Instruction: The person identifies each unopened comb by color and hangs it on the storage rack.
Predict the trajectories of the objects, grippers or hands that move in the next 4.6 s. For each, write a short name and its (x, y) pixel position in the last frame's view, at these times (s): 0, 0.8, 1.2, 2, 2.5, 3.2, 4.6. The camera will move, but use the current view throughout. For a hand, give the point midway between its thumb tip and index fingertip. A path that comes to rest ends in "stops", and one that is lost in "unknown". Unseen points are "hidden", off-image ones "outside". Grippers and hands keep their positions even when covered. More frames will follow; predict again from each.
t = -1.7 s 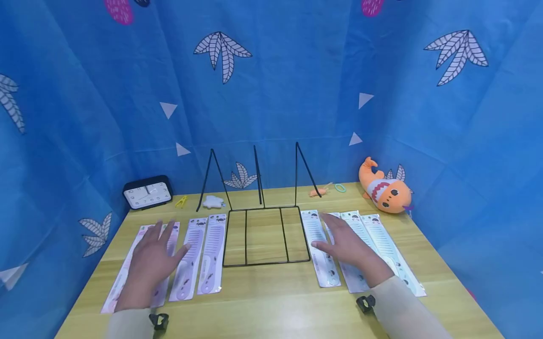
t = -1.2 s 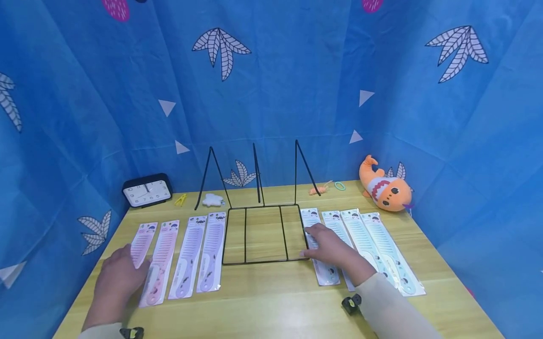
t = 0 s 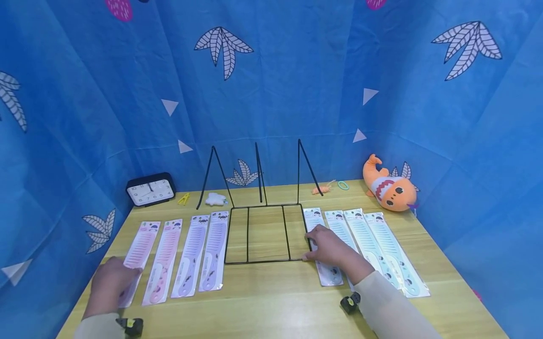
packaged pink comb: (134, 244) (131, 231) (148, 226) (241, 233) (253, 231) (253, 209) (258, 178)

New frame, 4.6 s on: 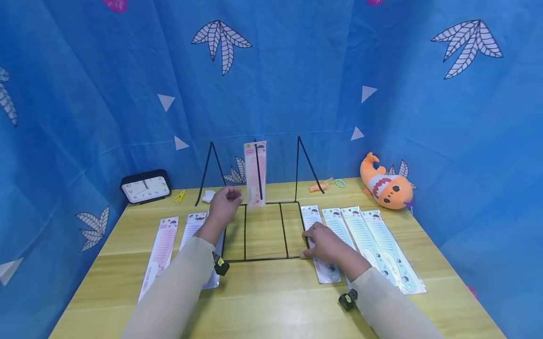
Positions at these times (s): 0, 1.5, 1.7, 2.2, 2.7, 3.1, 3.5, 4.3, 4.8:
packaged pink comb: (160, 258) (158, 255) (152, 257) (153, 224) (176, 229) (217, 238) (247, 236) (250, 223) (256, 197)
left hand: (243, 196) (153, 255) (142, 252) (146, 227) (178, 228) (209, 239) (236, 237) (241, 226) (249, 201)

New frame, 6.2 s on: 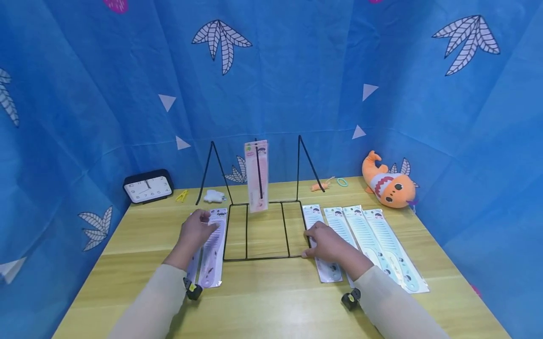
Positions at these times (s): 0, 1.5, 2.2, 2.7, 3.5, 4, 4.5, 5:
packaged purple comb: (192, 261) (170, 230) (188, 234) (201, 233) (206, 228) (212, 205) (216, 188) (218, 179)
left hand: (216, 219) (164, 227) (189, 228) (200, 226) (201, 223) (203, 203) (210, 188) (211, 180)

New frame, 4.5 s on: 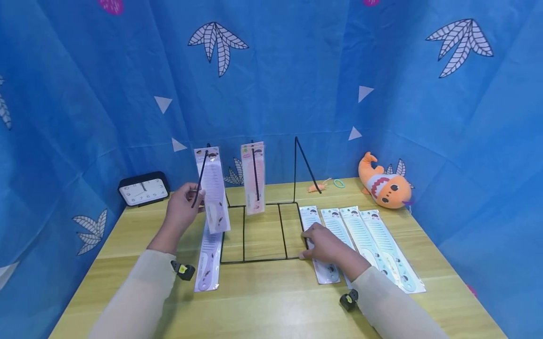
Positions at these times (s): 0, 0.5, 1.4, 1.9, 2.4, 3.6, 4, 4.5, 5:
packaged purple comb: (213, 190) (213, 180) (205, 178) stops
packaged purple comb: (210, 253) (210, 253) (209, 249) (185, 255) (178, 256) (185, 231) (199, 233) (203, 229) (210, 205)
left hand: (206, 190) (207, 181) (211, 242) (184, 250) (174, 248) (190, 228) (199, 228) (202, 224) (209, 206)

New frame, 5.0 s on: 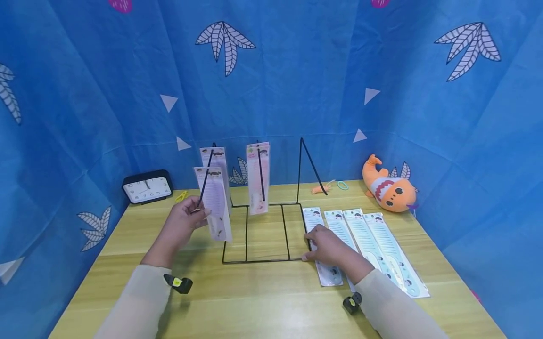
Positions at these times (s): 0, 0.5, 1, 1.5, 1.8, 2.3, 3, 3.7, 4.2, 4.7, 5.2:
packaged purple comb: (216, 204) (217, 191) stops
left hand: (213, 205) (211, 193) (213, 191) (209, 203) (225, 232) (231, 246) stops
right hand: (305, 245) (305, 245) (305, 245) (305, 245) (305, 245) (305, 245) (305, 245) (341, 227) (392, 232) (392, 241) (393, 243)

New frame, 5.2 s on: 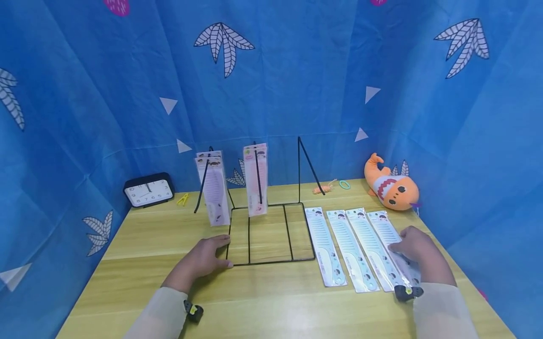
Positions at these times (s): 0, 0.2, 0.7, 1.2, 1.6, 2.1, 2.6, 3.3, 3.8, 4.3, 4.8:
packaged pale blue-green comb: (395, 248) (394, 247) (395, 236) (371, 210) (343, 217) (326, 229) (319, 228) (308, 199) (300, 181) (297, 173) (299, 177)
right hand: (397, 242) (396, 240) (400, 219) (382, 201) (358, 212) (341, 222) (334, 220) (320, 189) (312, 178) (307, 172) (329, 192)

